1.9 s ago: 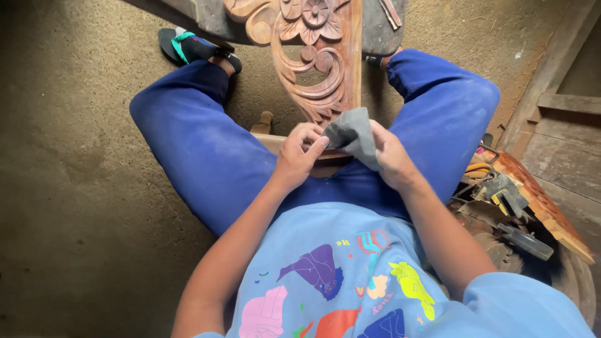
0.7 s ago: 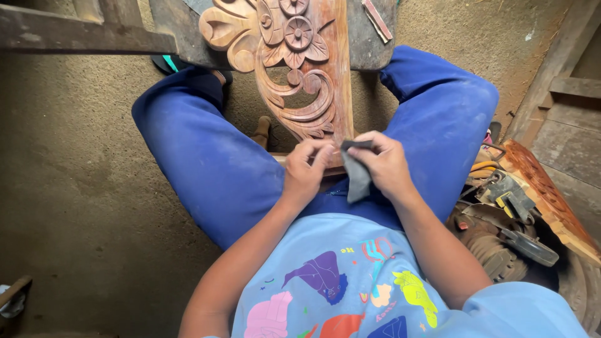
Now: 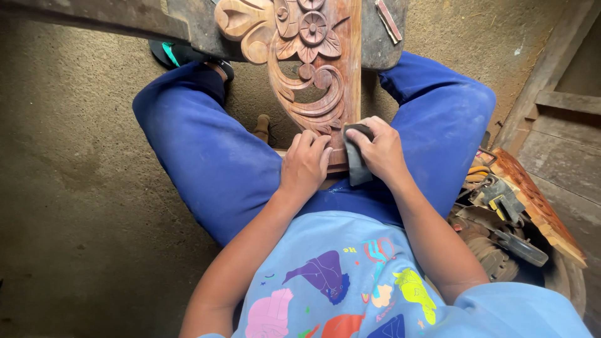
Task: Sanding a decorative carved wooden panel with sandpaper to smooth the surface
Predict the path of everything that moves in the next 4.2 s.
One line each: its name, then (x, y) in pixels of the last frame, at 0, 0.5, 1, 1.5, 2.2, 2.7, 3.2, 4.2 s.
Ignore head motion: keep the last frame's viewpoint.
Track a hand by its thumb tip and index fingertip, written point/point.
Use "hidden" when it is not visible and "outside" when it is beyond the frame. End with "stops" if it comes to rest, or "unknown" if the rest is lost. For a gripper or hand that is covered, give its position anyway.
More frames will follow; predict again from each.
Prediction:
folded grey sandpaper with yellow backing: (357, 154) (355, 155) (356, 156) (347, 153) (362, 165) (363, 114) (396, 69) (361, 143)
left hand: (331, 149)/(329, 139) (345, 144)/(339, 130) (347, 147)/(338, 129) (342, 150)/(339, 131) (334, 146)/(338, 144) (315, 127)/(279, 106) stops
right hand: (348, 134)/(352, 132) (350, 134)/(348, 135) (347, 135)/(363, 142) (354, 152)/(360, 149) (363, 139)/(380, 126) (350, 131)/(334, 125) (386, 85)/(369, 72) (350, 129)/(370, 135)

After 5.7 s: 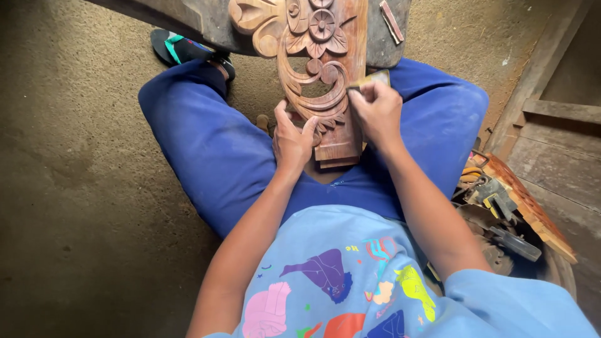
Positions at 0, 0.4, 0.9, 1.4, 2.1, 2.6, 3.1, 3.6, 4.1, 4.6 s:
folded grey sandpaper with yellow backing: (368, 89) (366, 95) (367, 117) (357, 154) (360, 98) (356, 141) (359, 151) (367, 44) (364, 39) (362, 38)
left hand: (313, 120)/(284, 101) (314, 120)/(283, 101) (313, 121)/(284, 101) (315, 121)/(285, 102) (315, 124)/(283, 106) (315, 123)/(283, 106) (311, 122)/(282, 102) (311, 116)/(282, 98) (310, 106)/(277, 93) (295, 73)/(275, 64)
right hand: (352, 96)/(358, 95) (349, 101)/(352, 101) (353, 104)/(356, 100) (350, 127)/(354, 127) (352, 66)/(352, 66) (353, 117)/(353, 115) (354, 132)/(351, 129) (338, 59)/(336, 55) (336, 56)/(330, 55) (335, 60)/(324, 48)

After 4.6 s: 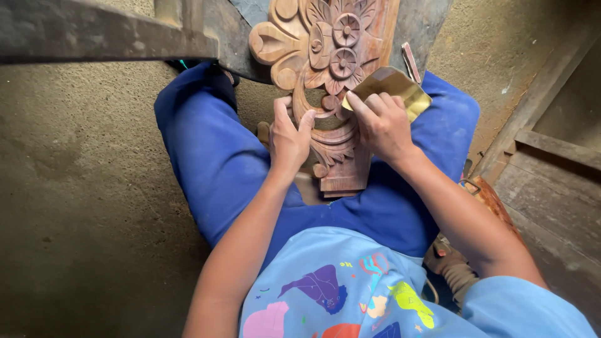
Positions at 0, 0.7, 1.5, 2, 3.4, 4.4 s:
folded grey sandpaper with yellow backing: (388, 90) (389, 87) (391, 79) (386, 81) (388, 87) (391, 54)
right hand: (357, 107)/(347, 94) (355, 105)/(349, 94) (365, 104)/(357, 99) (367, 99)/(370, 93) (344, 101)/(343, 101) (378, 74)/(377, 72)

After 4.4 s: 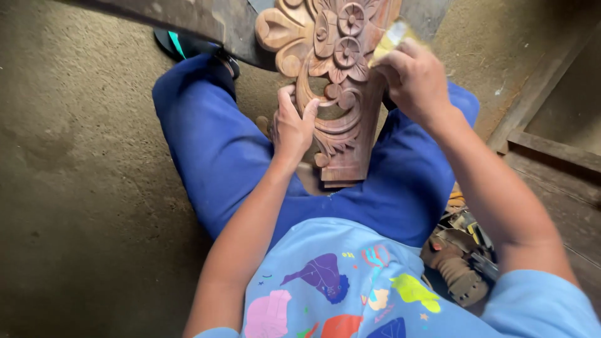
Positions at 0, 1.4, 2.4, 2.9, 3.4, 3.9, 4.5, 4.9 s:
folded grey sandpaper with yellow backing: (394, 45) (395, 73) (381, 79) (380, 83) (378, 103) (376, 102) (396, 112) (388, 77)
left hand: (314, 103)/(294, 90) (306, 89)/(296, 78) (310, 86)/(295, 75) (308, 86)/(294, 74) (309, 85)/(297, 78) (308, 84)/(296, 75) (307, 88)/(296, 79) (309, 89)/(293, 77)
right hand: (382, 64)/(380, 63) (363, 81)/(363, 77) (353, 75)/(353, 77) (365, 76)/(374, 76) (366, 105)/(350, 88) (361, 101)/(346, 87) (387, 93)/(390, 82) (375, 68)/(384, 78)

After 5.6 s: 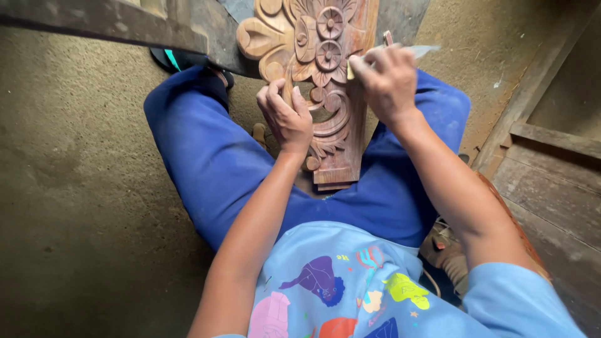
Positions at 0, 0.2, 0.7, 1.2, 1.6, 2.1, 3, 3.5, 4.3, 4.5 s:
folded grey sandpaper with yellow backing: (390, 60) (382, 66) (384, 64) (385, 69) (391, 79) (368, 60) (383, 95) (351, 130) (310, 71) (312, 65)
left hand: (297, 92)/(281, 80) (297, 91)/(280, 80) (299, 92)/(283, 81) (301, 93)/(285, 80) (299, 93)/(285, 81) (298, 92)/(283, 78) (294, 87)/(282, 77) (307, 94)/(302, 90) (316, 73)/(313, 61) (319, 62)/(312, 64)
right hand: (358, 60)/(353, 55) (361, 73)/(348, 60) (361, 60)/(352, 59) (362, 63)/(361, 61) (369, 81)/(360, 63) (354, 56)/(362, 49) (361, 69)/(369, 63) (350, 113)/(353, 93) outside outside

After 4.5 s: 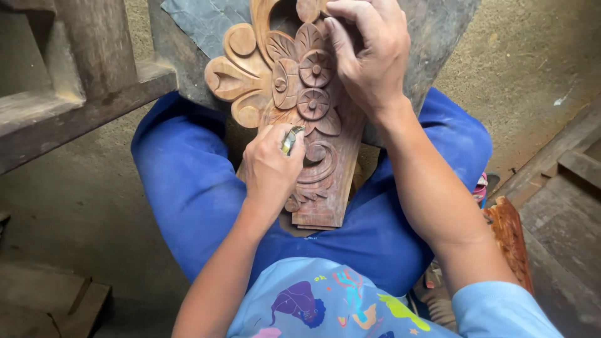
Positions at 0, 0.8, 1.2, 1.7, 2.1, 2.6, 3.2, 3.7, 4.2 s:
folded grey sandpaper with yellow backing: (291, 140) (294, 126) (290, 151) (250, 143) (266, 133) (259, 134) (240, 131) (244, 137) (245, 138)
left hand: (299, 136)/(292, 139) (298, 127)/(286, 129) (294, 155)/(280, 153) (259, 137)/(254, 130) (274, 134)/(269, 122) (274, 129)/(270, 121) (285, 135)/(282, 115) (271, 137)/(279, 127) (278, 137)/(286, 113)
right hand: (325, 23)/(333, 10) (323, 11)/(331, 6) (325, 6)/outside (324, 10)/(327, 0) (323, 11)/(328, 3) (320, 6)/outside (317, 13)/(324, 9) (319, 11)/(324, 7) (319, 11)/(324, 4)

